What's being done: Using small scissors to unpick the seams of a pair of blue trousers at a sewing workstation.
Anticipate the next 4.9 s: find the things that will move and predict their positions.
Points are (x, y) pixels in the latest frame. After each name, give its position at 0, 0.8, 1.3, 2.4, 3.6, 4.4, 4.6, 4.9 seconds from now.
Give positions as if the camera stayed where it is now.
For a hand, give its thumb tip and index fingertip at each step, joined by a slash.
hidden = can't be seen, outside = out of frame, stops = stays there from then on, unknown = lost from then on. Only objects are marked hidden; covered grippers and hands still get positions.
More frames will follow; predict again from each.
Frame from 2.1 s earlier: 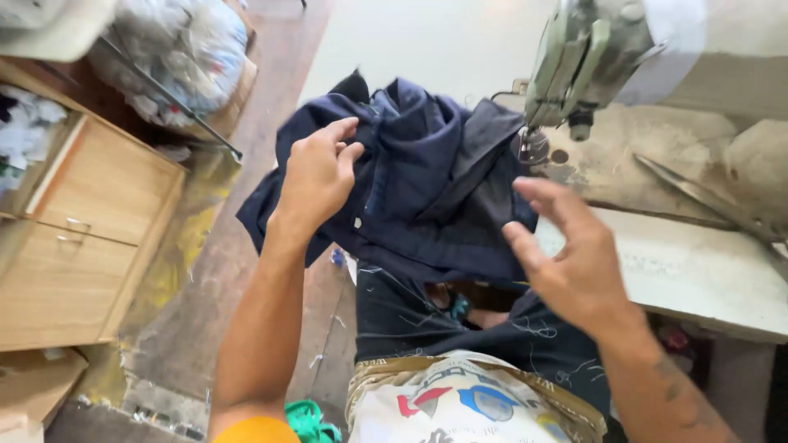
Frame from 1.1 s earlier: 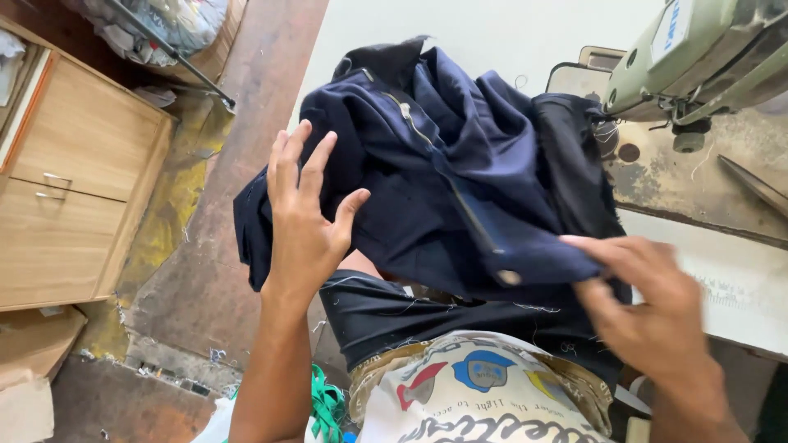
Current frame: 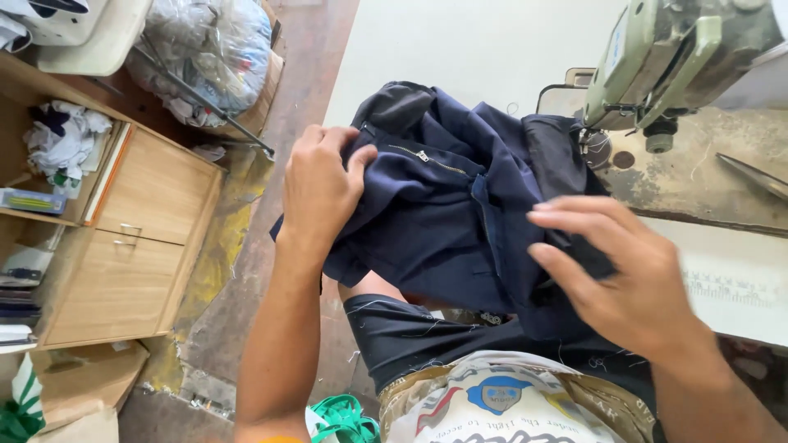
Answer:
navy blue trousers: (443, 203) (474, 205) (476, 202) (476, 205) (470, 196) (460, 197) (454, 195) (454, 205)
metal scissors: (757, 177) (757, 177) (757, 177) (757, 177) (757, 177) (631, 249) (596, 269) (540, 301)
left hand: (367, 147)/(351, 127) (321, 163)/(326, 164) (328, 179)/(314, 157) (336, 175)/(345, 182) (394, 214)/(406, 220) (391, 223)/(400, 238) (391, 226)/(386, 259) (397, 236)/(390, 274)
right hand: (540, 242)/(541, 214) (473, 203)/(469, 168) (487, 201)/(482, 164) (490, 199)/(488, 178) (774, 213)/(754, 200) unknown

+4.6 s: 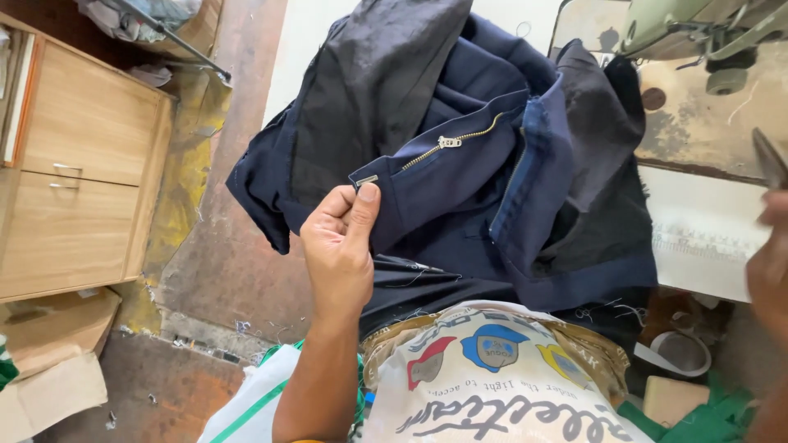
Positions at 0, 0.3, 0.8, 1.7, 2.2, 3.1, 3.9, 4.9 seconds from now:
navy blue trousers: (449, 148) (449, 160) (426, 164) (425, 166) (408, 163) (432, 165) (396, 162) (403, 162)
metal scissors: (620, 242) (540, 287) (485, 268) (487, 266) (473, 241) (490, 263) (367, 301) (484, 300)
left hand: (369, 187)/(364, 227) (377, 198)/(369, 244) (384, 204)/(378, 248) (400, 216)/(397, 241) (410, 244)/(412, 252) (409, 130)/(413, 129) (403, 230)/(371, 198) (431, 246)/(389, 195)

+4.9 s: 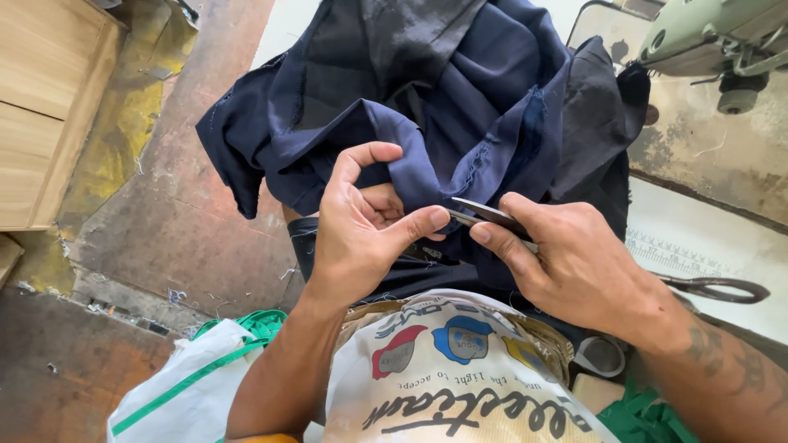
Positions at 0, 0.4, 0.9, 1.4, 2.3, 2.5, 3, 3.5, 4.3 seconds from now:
navy blue trousers: (431, 123) (439, 122) (439, 117) (446, 120) (446, 114) (450, 112) (454, 120) (456, 113) (454, 114)
metal scissors: (591, 252) (600, 242) (597, 249) (599, 237) (580, 229) (564, 240) (536, 212) (556, 206) (555, 204)
left hand: (448, 216)/(406, 158) (439, 211)/(386, 130) (447, 217)/(411, 144) (452, 223)/(409, 174) (418, 210)/(399, 159) (418, 215)/(426, 182) (433, 213)/(437, 192) (479, 214)/(461, 197) (462, 192)/(462, 206)
right hand: (478, 232)/(523, 243) (503, 219)/(547, 234) (483, 235)/(534, 243) (475, 227)/(525, 230) (490, 240)/(535, 213) (484, 237)/(504, 195) (463, 212)/(482, 176) (491, 186)/(486, 197) (494, 181)/(495, 182)

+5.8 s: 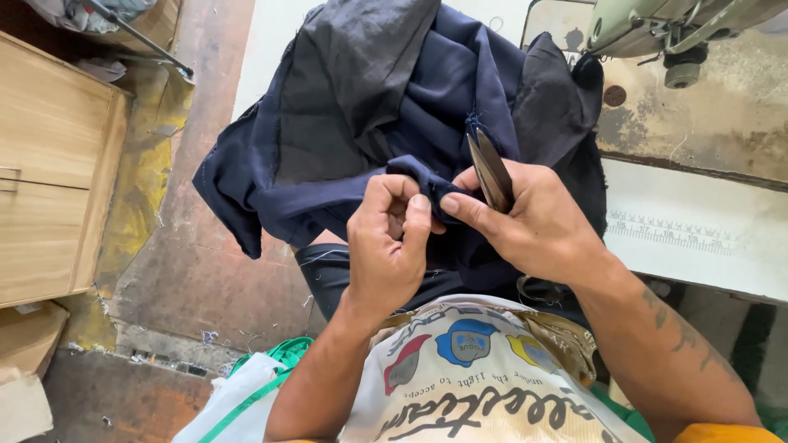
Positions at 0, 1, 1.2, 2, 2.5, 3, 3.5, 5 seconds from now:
navy blue trousers: (406, 135) (411, 127) (417, 131) (406, 131) (408, 132) (422, 132) (419, 132) (420, 143)
metal scissors: (507, 209) (602, 232) (608, 237) (565, 206) (560, 208) (636, 273) (629, 285) (635, 277)
left hand: (429, 202)/(419, 205) (465, 192)/(467, 209) (469, 187)/(470, 205) (475, 213)/(467, 193) (477, 197)/(466, 203) (502, 199)/(490, 202) (499, 207)/(489, 209) (489, 212)/(482, 217)
right hand: (448, 198)/(459, 204) (567, 203)/(559, 201) (526, 216)/(553, 201) (495, 198)/(494, 208) (496, 201)/(500, 202) (551, 242)/(585, 258) (536, 248)/(576, 259) (521, 252)/(561, 275)

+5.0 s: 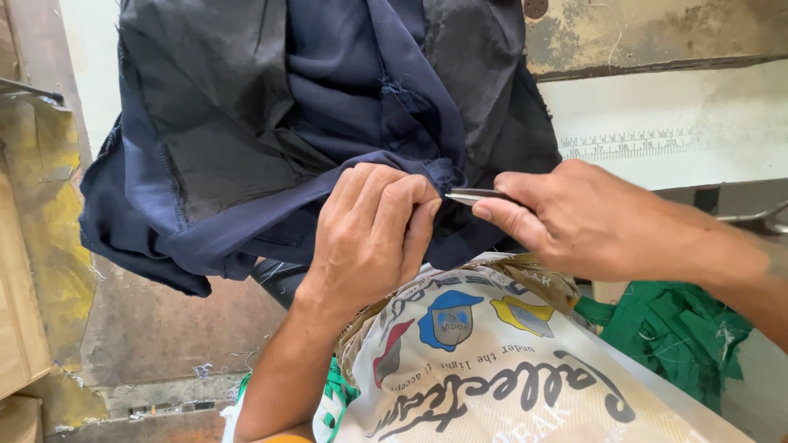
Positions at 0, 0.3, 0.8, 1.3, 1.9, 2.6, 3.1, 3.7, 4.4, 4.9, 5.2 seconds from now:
navy blue trousers: (320, 135) (318, 137) (290, 126) (269, 147) (284, 137) (278, 146) (271, 149) (292, 148) (304, 140) (285, 136) (291, 132)
metal scissors: (603, 212) (585, 234) (477, 174) (486, 183) (474, 180) (470, 185) (472, 203) (585, 215) (479, 185) (463, 198) (480, 190)
left hand: (428, 197)/(422, 202) (406, 214)/(401, 216) (372, 231)/(330, 175) (317, 197)/(331, 210) (345, 195)/(331, 221) (373, 281)/(361, 227) (325, 247)/(354, 250) (380, 235)/(390, 246) (408, 249)/(391, 242) (382, 224)/(360, 238) (370, 207)/(367, 210)
right hand: (479, 217)/(527, 228) (464, 241)/(503, 233) (401, 196)/(410, 188) (412, 209)/(416, 211) (404, 192)/(425, 206) (399, 204)/(394, 206) (398, 232)/(391, 216) (473, 231)/(530, 220) (397, 222)/(420, 236) (390, 199)/(401, 207) (399, 180)/(406, 194)

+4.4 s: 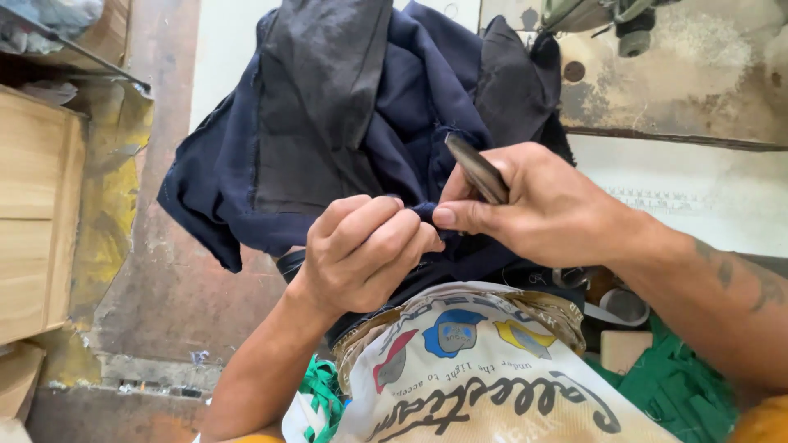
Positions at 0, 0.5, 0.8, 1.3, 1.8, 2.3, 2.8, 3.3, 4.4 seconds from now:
navy blue trousers: (376, 135) (359, 132) (364, 131) (371, 127) (378, 134) (376, 134) (387, 131) (392, 131) (385, 118)
metal scissors: (505, 197) (490, 207) (505, 202) (543, 175) (617, 221) (621, 229) (624, 235) (614, 243) (530, 188)
left hand: (440, 232)/(426, 226) (421, 212)/(400, 222) (414, 199)/(409, 202) (433, 188)/(433, 203) (447, 185)/(445, 196) (455, 184)/(449, 198) (458, 176)/(454, 198) (444, 175)/(442, 200) (432, 192)/(422, 193)
right hand: (432, 216)/(449, 232) (429, 198)/(437, 206) (440, 183)/(443, 196) (518, 161)/(506, 162) (512, 223)/(563, 223) (508, 218)/(560, 220) (497, 209)/(553, 224) (482, 206)/(533, 220) (465, 170)/(465, 193)

